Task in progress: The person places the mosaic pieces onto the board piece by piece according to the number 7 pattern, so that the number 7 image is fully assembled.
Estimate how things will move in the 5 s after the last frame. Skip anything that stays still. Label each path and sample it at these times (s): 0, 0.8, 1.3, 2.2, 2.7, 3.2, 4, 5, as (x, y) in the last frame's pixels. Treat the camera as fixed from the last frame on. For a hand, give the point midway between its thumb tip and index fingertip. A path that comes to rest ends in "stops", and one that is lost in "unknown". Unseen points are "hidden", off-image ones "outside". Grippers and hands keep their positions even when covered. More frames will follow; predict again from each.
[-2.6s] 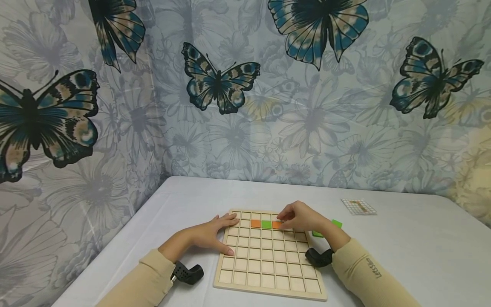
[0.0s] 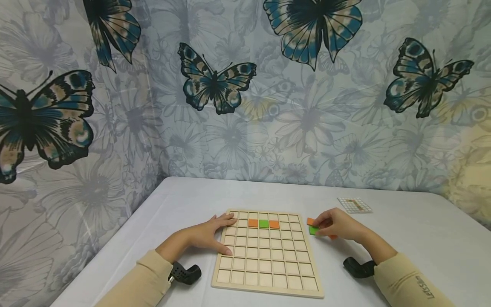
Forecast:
green square tile: (314, 230) (314, 231) (312, 227) (301, 224) (291, 226) (281, 226) (274, 226) (275, 233)
right hand: (321, 233) (322, 234) (320, 231) (309, 227) (298, 229) (289, 230) (282, 229) (282, 235)

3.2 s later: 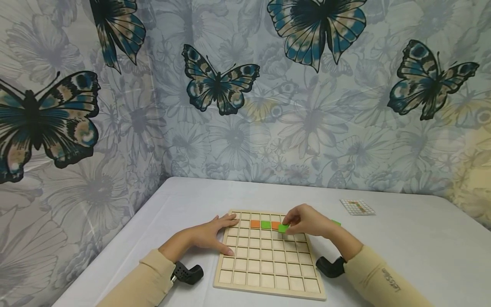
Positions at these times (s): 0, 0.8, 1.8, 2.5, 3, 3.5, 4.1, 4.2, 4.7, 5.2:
right hand: (291, 231) (284, 230) (285, 236) (285, 235) (291, 228) (309, 226) (326, 231) (329, 230) (336, 230) (337, 235)

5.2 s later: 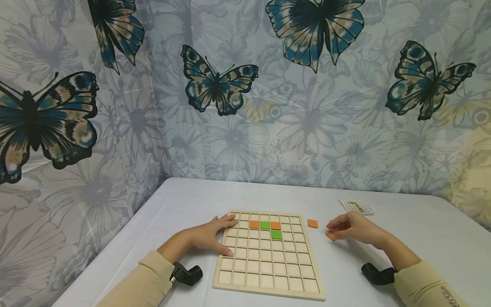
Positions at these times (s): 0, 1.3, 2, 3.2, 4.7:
orange square tile: (332, 235) (332, 237) (332, 237) (321, 232) (289, 234)
right hand: (336, 235) (340, 240) (340, 241) (327, 235) (296, 237)

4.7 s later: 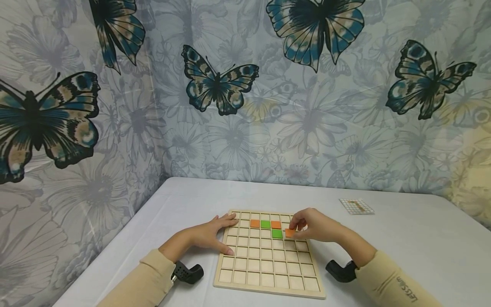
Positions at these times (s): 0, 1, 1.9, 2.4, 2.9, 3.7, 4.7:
orange square tile: (290, 233) (280, 239) (277, 243) stops
right hand: (297, 236) (286, 243) (284, 246) (285, 246) (301, 228) (327, 219) (343, 227)

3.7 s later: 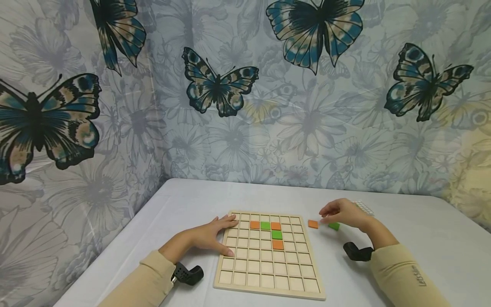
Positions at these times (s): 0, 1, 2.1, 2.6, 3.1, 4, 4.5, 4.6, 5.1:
green square tile: (334, 226) (333, 225) (334, 225) (333, 224) (325, 223) (312, 225) (303, 227) (301, 228) (295, 229)
right hand: (327, 220) (342, 228) (343, 229) (342, 228) (333, 227) (319, 228) (310, 230) (309, 230) (302, 234)

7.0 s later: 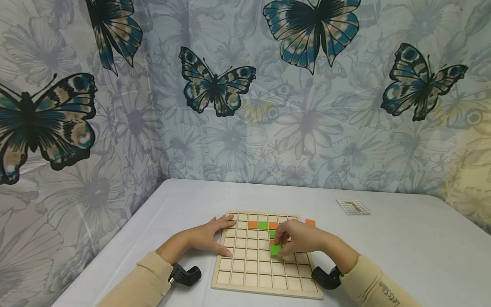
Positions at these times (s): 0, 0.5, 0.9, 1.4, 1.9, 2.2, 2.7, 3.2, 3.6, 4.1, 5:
right hand: (283, 253) (283, 256) (284, 257) (283, 256) (289, 243) (296, 232) (309, 222) (314, 219) (319, 224) stops

